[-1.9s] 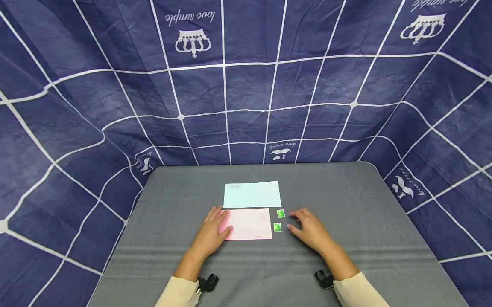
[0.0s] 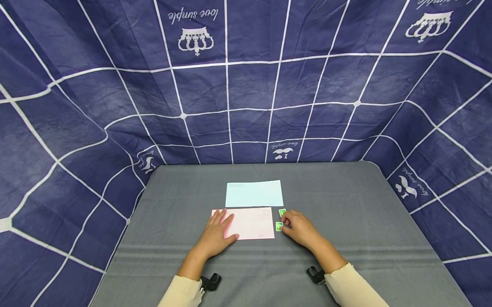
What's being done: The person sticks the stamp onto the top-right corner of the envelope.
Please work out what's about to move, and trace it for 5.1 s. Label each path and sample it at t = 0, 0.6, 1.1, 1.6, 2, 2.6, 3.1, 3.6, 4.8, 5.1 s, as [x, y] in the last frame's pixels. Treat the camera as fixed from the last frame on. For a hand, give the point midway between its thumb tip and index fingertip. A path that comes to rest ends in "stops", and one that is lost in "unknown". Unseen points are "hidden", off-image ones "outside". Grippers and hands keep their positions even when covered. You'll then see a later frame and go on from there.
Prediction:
green postage stamp: [279, 227] [279, 227] [277, 226] [276, 223] [275, 221] [273, 218] [269, 217] [267, 215] [262, 213] [261, 211]
right hand: [280, 229] [282, 228] [280, 226] [278, 223] [275, 220] [272, 218] [269, 215] [267, 214] [262, 212] [262, 212]

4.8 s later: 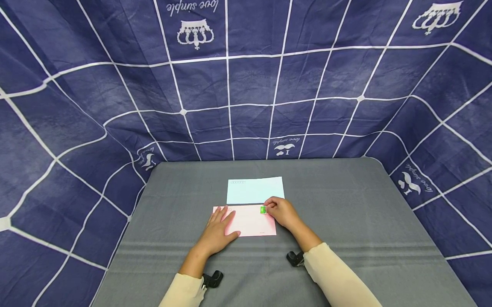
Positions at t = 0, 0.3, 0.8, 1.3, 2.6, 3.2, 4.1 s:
right hand: [263, 209] [263, 209] [264, 209] [260, 213] [262, 213] [266, 208] [279, 204]

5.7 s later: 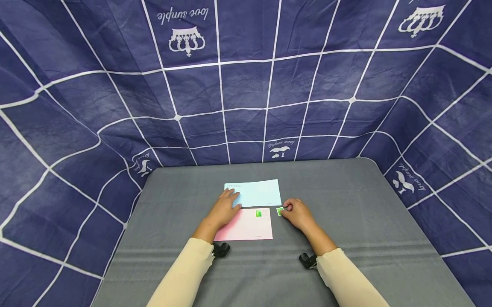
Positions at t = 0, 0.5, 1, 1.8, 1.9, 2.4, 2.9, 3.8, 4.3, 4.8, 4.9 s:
green postage stamp: [280, 211] [280, 212] [280, 212] [277, 206] [276, 204] [274, 198] [273, 192] [273, 187] [271, 185] stops
right hand: [282, 212] [282, 213] [284, 212] [279, 206] [279, 204] [276, 198] [274, 192] [276, 186] [273, 185] stops

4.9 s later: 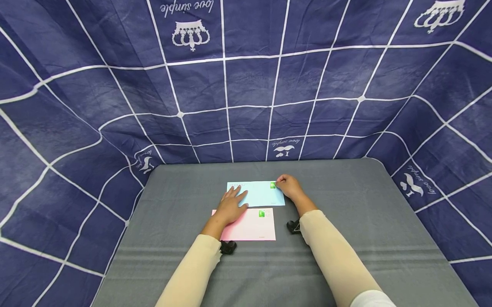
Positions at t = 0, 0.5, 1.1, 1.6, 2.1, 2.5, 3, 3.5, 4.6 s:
right hand: [275, 185] [275, 184] [274, 184] [272, 185] [272, 185] [276, 181] [278, 181] [279, 184] [286, 182]

